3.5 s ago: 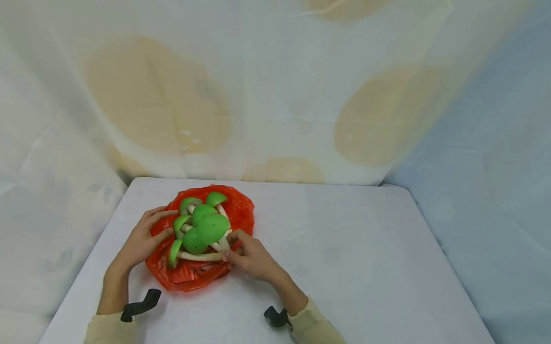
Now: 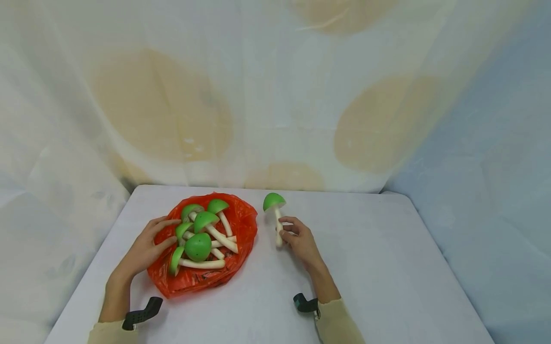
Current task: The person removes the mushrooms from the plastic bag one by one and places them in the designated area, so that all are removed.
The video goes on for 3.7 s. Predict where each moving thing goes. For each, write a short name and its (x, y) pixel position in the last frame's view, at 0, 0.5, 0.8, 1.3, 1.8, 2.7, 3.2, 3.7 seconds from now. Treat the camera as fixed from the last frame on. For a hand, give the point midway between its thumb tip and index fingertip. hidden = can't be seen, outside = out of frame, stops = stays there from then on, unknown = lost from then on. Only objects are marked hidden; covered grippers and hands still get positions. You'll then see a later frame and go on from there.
right hand: (281, 226) (283, 229) (282, 230) (282, 230) (281, 230) (281, 230) (275, 226) (235, 233)

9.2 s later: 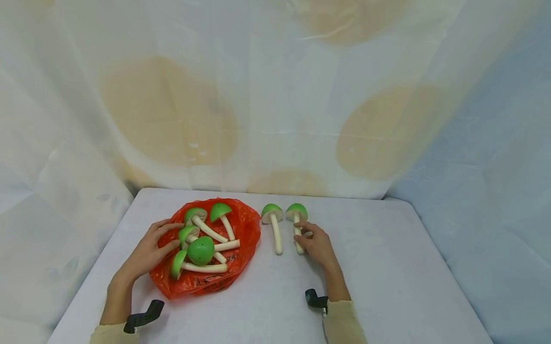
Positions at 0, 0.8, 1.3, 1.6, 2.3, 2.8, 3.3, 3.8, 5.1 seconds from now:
right hand: (296, 230) (295, 231) (295, 230) (295, 230) (295, 231) (296, 230) (296, 230) (298, 228) (262, 230)

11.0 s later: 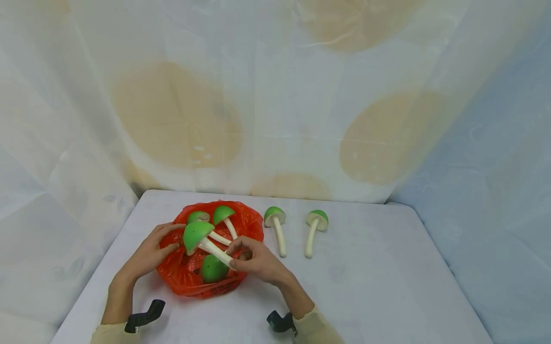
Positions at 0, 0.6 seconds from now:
green-capped toy mushroom: (207, 245) (227, 227)
right hand: (231, 259) (242, 248)

